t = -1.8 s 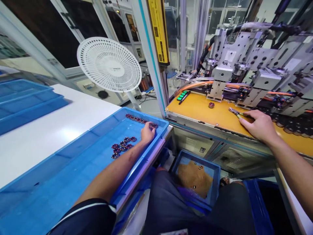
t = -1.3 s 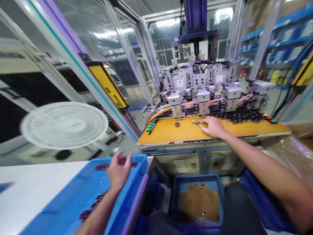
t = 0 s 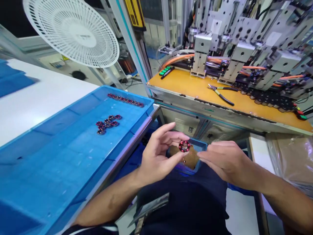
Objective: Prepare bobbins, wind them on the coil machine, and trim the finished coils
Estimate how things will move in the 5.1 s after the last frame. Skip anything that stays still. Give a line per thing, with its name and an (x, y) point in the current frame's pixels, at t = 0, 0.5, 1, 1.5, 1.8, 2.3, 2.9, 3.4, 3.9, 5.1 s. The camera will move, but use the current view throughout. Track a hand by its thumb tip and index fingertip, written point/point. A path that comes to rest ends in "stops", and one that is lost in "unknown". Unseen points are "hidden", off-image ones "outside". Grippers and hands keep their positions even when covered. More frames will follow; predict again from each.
red wire-wound coil: (184, 146) (187, 150) (187, 152) (187, 155) (187, 156) (192, 165) (192, 166) (188, 168) (183, 169) (192, 163)
left hand: (186, 153)/(175, 124) (187, 160)/(180, 133) (184, 160)/(179, 134) (188, 164)/(192, 150) (187, 164)/(189, 151) (191, 174)/(195, 160) (192, 178)/(196, 162) (187, 179)/(192, 158) (184, 185)/(188, 164) (189, 170)/(193, 161)
right hand: (203, 161)/(199, 167) (189, 150)/(195, 154) (195, 152)/(197, 157) (190, 148)/(196, 158) (194, 151)/(200, 158) (194, 158)/(193, 149) (196, 164)/(200, 165) (195, 165)/(197, 172) (198, 183)/(200, 183) (201, 165)/(197, 169)

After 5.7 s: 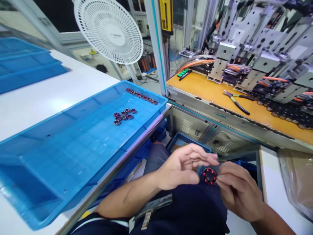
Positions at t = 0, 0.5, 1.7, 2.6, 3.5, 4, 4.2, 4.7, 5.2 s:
red wire-wound coil: (209, 176) (207, 166) (212, 156) (206, 158) (212, 157) (209, 156) (205, 154) (203, 153) (203, 157)
left hand: (200, 181)/(205, 162) (199, 187)/(191, 171) (209, 166)/(206, 160) (205, 168)/(203, 157) (214, 170)/(219, 152) (204, 160)/(218, 153) (204, 160)/(209, 150) (200, 160)/(208, 156) (200, 164)/(209, 161)
right hand: (223, 178)/(218, 182) (220, 166)/(217, 169) (225, 163)/(221, 166) (210, 167)/(203, 161) (213, 165)/(214, 163) (209, 160)/(213, 161) (213, 156)/(215, 163) (242, 155)/(244, 148) (220, 135)/(221, 145)

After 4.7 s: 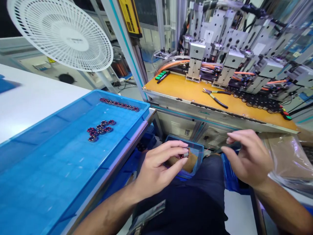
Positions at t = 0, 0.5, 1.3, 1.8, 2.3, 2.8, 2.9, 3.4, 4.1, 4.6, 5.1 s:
red wire-wound coil: (185, 154) (185, 158) (177, 150) (178, 148) (177, 151) (178, 151) (177, 152) (179, 154) (176, 156) (171, 153) (165, 147)
green and black wire cutters: (214, 95) (214, 95) (219, 106) (204, 173) (198, 172) (199, 170) (200, 168) (203, 176) (200, 176) (208, 166) (213, 143)
left hand: (184, 161)/(189, 155) (183, 166)/(190, 160) (177, 158)/(182, 155) (178, 154)/(182, 150) (177, 158)/(181, 154) (178, 158)/(182, 153) (178, 159)/(180, 157) (178, 163)/(163, 159) (173, 165)/(161, 159) (170, 160)/(166, 143) (161, 149)/(165, 138)
right hand: (220, 148)/(220, 141) (199, 133)/(202, 142) (221, 116)/(219, 104) (208, 194)/(202, 165) (201, 192)/(193, 163) (197, 185)/(188, 162) (198, 183)/(190, 160) (210, 202)/(201, 168) (204, 200)/(194, 167) (207, 184)/(200, 158) (210, 154)/(204, 134)

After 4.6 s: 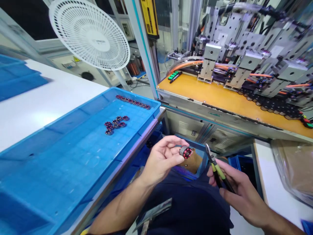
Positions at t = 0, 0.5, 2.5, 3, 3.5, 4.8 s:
red wire-wound coil: (185, 152) (179, 146) hidden hidden hidden hidden
green and black wire cutters: (217, 169) (222, 145) (188, 85) stops
left hand: (185, 159)/(181, 142) (176, 147)/(179, 137) unknown
right hand: (219, 187)/(213, 160) (222, 157)/(217, 136) outside outside outside outside

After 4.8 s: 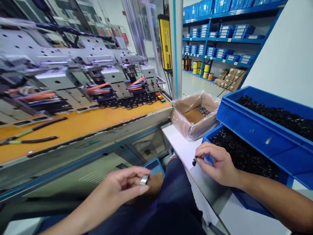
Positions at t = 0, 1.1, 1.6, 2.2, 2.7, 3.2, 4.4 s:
silver metal stator core: (145, 180) (165, 152) (166, 153) (181, 160) (181, 162) (180, 165) (179, 167)
black plastic bobbin cap: (194, 161) hidden hidden (184, 161) (184, 163) (183, 166) (182, 168)
left hand: (146, 189)/(151, 175) (170, 159)/(169, 147) (171, 159)/(171, 147) (185, 171)/(185, 153) (186, 174)/(185, 155) (186, 177)/(185, 158) (184, 179)/(184, 160)
right hand: (199, 160)/(197, 162) (217, 146)/(217, 142) (216, 145)/(219, 145) (185, 166)/(183, 167) (188, 164)/(184, 160) (188, 167)/(183, 161) (187, 171)/(183, 164)

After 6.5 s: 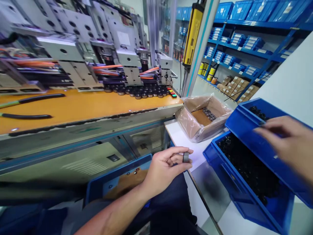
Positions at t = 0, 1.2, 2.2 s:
silver metal stator core: (186, 157) (200, 173) (204, 177)
black plastic bobbin cap: (183, 157) (198, 173) (204, 180)
left hand: (191, 167)/(190, 152) (205, 188)/(206, 167) (206, 184)/(209, 171)
right hand: (258, 131)/(264, 129) (209, 178)/(206, 172) (210, 180)/(206, 174)

